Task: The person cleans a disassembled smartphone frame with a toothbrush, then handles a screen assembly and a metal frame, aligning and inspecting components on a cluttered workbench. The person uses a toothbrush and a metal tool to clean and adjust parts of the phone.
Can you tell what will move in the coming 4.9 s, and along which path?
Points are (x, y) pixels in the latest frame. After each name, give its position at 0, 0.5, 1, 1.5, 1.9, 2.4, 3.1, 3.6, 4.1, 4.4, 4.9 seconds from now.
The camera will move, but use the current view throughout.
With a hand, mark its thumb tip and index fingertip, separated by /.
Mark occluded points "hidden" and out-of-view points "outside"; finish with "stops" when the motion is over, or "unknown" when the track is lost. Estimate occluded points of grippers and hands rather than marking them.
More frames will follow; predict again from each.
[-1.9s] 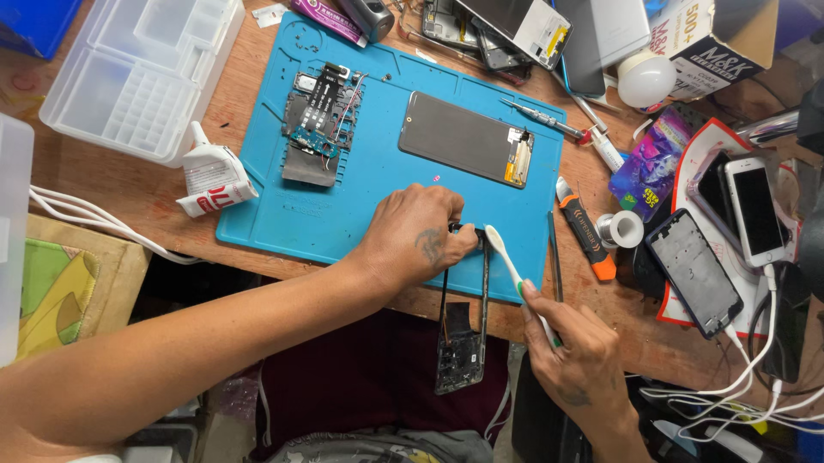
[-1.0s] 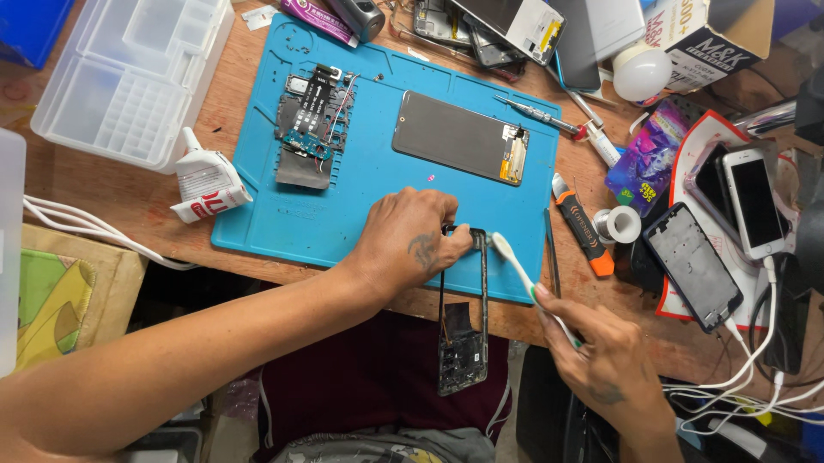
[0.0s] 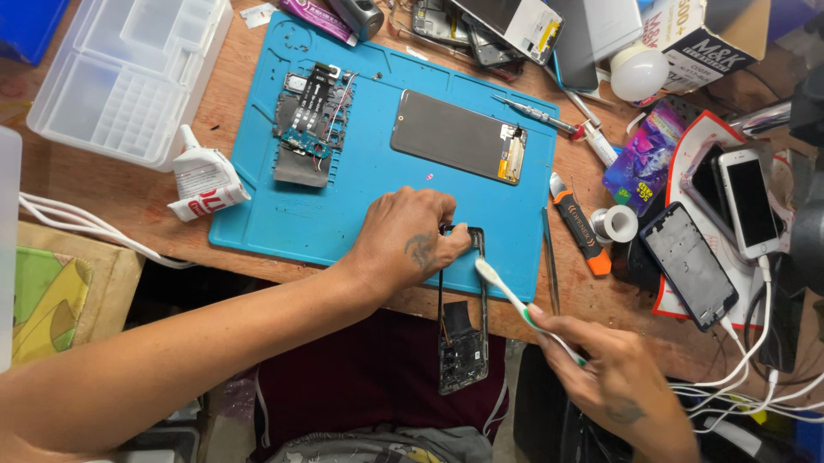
black smartphone frame: (463, 310) (459, 307) (458, 304) (453, 290) (443, 296) (456, 277) (482, 235) (481, 195) (499, 186) (479, 184) (503, 184)
white and green toothbrush: (529, 315) (546, 326) (537, 333) (569, 273) (527, 250) (573, 248) (589, 256) (535, 270) (534, 266) (510, 270) (512, 272)
left hand: (463, 226)/(436, 244) (461, 226)/(439, 235) (458, 223)/(435, 239) (474, 225)/(442, 223) (478, 232)/(457, 225) (485, 185)/(480, 193) (488, 288)/(491, 260) (490, 258)/(474, 255) (476, 218)/(450, 228) (487, 214)/(451, 224) (467, 255)/(475, 211)
right hand: (544, 340)/(530, 309) (556, 349)/(537, 318) (546, 357)/(531, 327) (571, 284)/(563, 273) (492, 238)/(492, 230) (539, 245)/(533, 236) (559, 243)/(542, 246) (502, 269)/(492, 266) (496, 278)/(483, 266) (473, 282)/(463, 279) (480, 279)/(473, 274)

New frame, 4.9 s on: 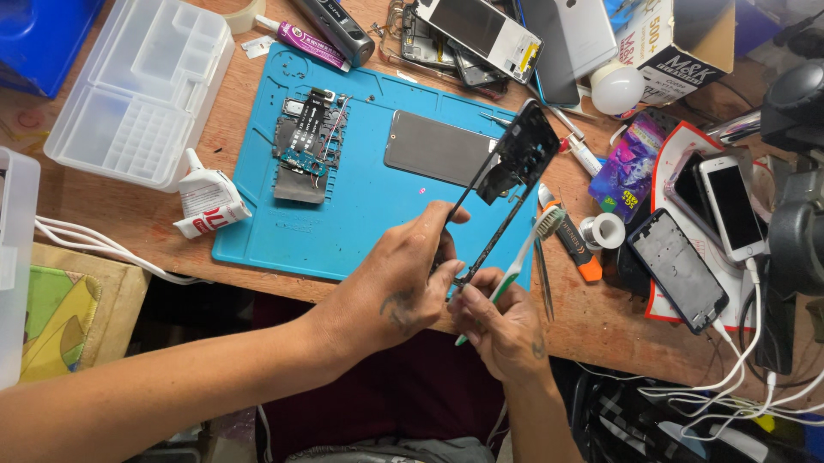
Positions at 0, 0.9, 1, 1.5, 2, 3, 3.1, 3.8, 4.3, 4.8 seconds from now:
black smartphone frame: (493, 197) (460, 214) (462, 214) (459, 218) (457, 215) (460, 215) (460, 214) (471, 220) stops
white and green toothbrush: (506, 282) (461, 308) (470, 299) (488, 291) (448, 307) (475, 294) stops
left hand: (459, 265)/(465, 223) (425, 240)/(420, 213) (426, 241)/(425, 196) (423, 239)/(424, 210) (424, 234)/(419, 214) (430, 247)/(411, 224) (431, 252)/(409, 232) (416, 248)/(413, 214) (417, 246)/(415, 204) (419, 247)/(417, 208)
right hand: (475, 289)/(468, 285) (461, 329)/(456, 293) (471, 321)/(467, 285) (487, 310)/(483, 277) (455, 334)/(447, 298) (474, 315)/(472, 286) (474, 315)/(472, 286) (476, 315)/(475, 283) stops

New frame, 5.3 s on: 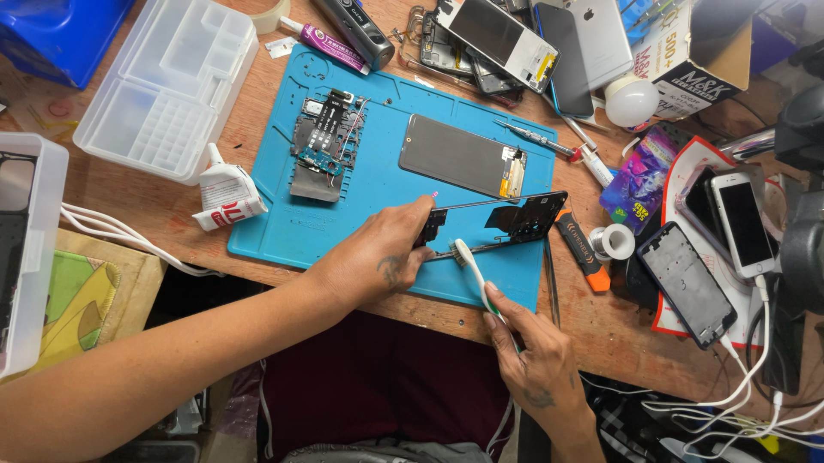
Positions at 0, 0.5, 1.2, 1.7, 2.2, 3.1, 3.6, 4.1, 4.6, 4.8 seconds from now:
black smartphone frame: (487, 226) (487, 226) (486, 226) (488, 226) (486, 227) (493, 239) (492, 237) (489, 240) stops
white and green toothbrush: (489, 297) (490, 298) (491, 297) (491, 297) (490, 296) (552, 272) (505, 267) (498, 269) (502, 270) (537, 281)
left hand: (432, 250)/(431, 204) (431, 251)/(430, 203) (432, 251)/(431, 205) (432, 252)/(431, 201) (430, 251)/(427, 217) (423, 261)/(433, 208) (424, 255)/(425, 224) (424, 254)/(425, 229) (424, 257)/(425, 227) (418, 253)/(415, 233)
right hand: (486, 322)/(488, 288) (487, 320)/(489, 288) (487, 320)/(488, 288) (486, 319)/(488, 289) (485, 321)/(487, 288) (565, 283)/(551, 256) (518, 277)/(502, 262) (516, 282)/(493, 266) (519, 285)/(497, 266) (555, 298)/(534, 272)

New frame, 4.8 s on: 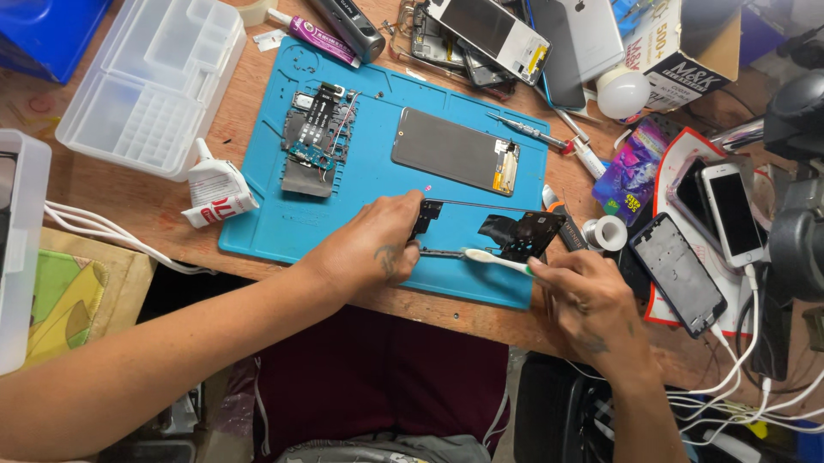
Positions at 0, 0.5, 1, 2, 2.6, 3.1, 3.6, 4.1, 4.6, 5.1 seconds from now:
black smartphone frame: (483, 233) (480, 229) (481, 229) (476, 228) (458, 225) stops
white and green toothbrush: (533, 270) (547, 271) (555, 271) (562, 280) (588, 276) (575, 266) (580, 263) (581, 274) (550, 283) (578, 270)
left hand: (413, 245)/(409, 224) (416, 243)/(408, 222) (414, 243)/(410, 218) (411, 244)/(408, 210) (422, 249)/(421, 186) (450, 277)/(442, 189) (443, 275)/(435, 193) stops
right hand: (551, 287)/(529, 261) (559, 288)/(544, 263) (569, 283)/(561, 261) (575, 293)/(568, 273) (591, 284)/(594, 266) (577, 279)/(578, 257) (584, 277)/(583, 258) (586, 289)/(585, 274) (563, 303)/(558, 278) (581, 283)/(582, 265)

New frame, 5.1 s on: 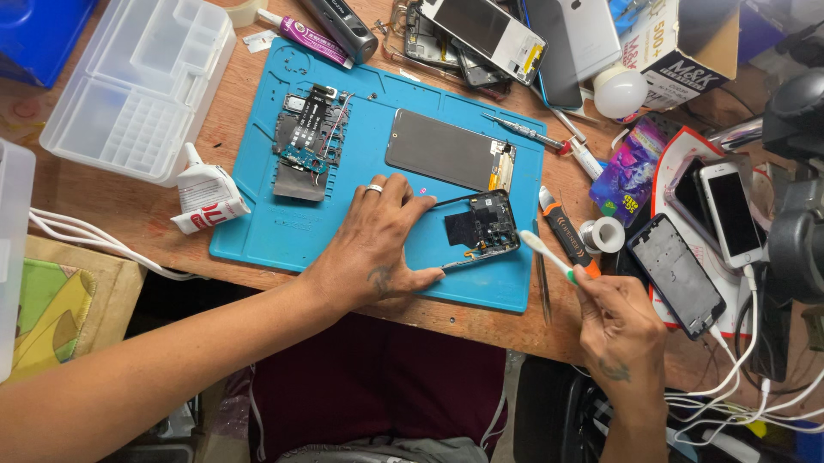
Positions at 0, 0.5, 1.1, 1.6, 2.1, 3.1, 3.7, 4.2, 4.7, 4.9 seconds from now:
black smartphone frame: (451, 235) (450, 236) (449, 236) (456, 241) (453, 244) (445, 266) (513, 299) (565, 390) (501, 269) (488, 253)
white and green toothbrush: (572, 275) (504, 257) (506, 261) (544, 245) (558, 242) (535, 294) (623, 295) (619, 296) (585, 282) (582, 278)
left hand: (437, 281)/(427, 201) (436, 280)/(428, 203) (434, 283)/(423, 203) (433, 277)/(422, 210) (425, 277)/(418, 215) (440, 304)/(417, 247) (476, 350)/(485, 248) (509, 456)/(516, 325) (466, 315)/(466, 226) (460, 296)/(452, 215)
right hand: (575, 288)/(576, 270) (516, 282)/(506, 262) (516, 288)/(507, 259) (553, 261)/(552, 234) (573, 255)/(558, 234) (537, 317)/(538, 293) (613, 309)/(631, 286) (609, 311)/(629, 290) (581, 297)/(597, 282) (576, 290)/(593, 275)

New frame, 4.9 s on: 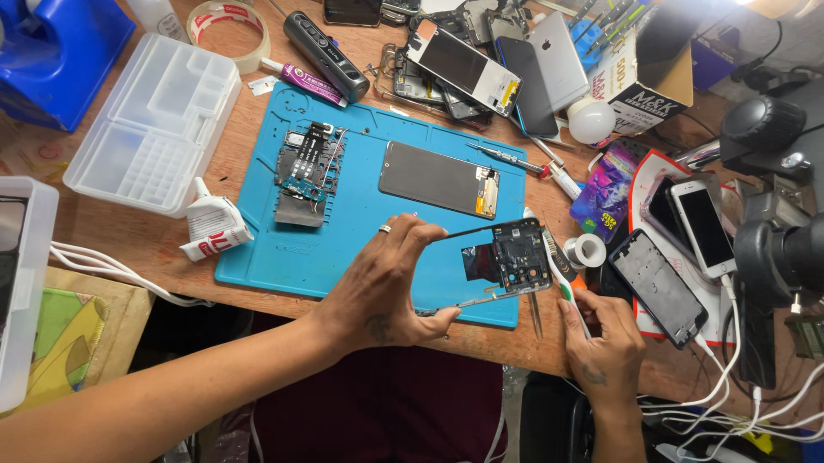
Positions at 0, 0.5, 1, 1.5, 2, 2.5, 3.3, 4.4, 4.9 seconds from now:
black smartphone frame: (475, 269) (475, 256) (478, 241) (501, 227) (508, 220) (512, 220) (512, 221) (522, 220) (514, 230)
left hand: (451, 311)/(440, 235) (451, 299)/(435, 218) (453, 301)/(436, 217) (453, 291)/(441, 247) (444, 282)/(440, 266) (446, 282)/(434, 273) (448, 282)/(427, 279) (452, 293)/(423, 287) (429, 263)/(415, 271)
right hand: (564, 303)/(578, 288) (497, 313)/(510, 280) (458, 298)/(457, 202) (495, 265)/(485, 192) (500, 255)/(493, 191) (502, 256)/(498, 189) unknown

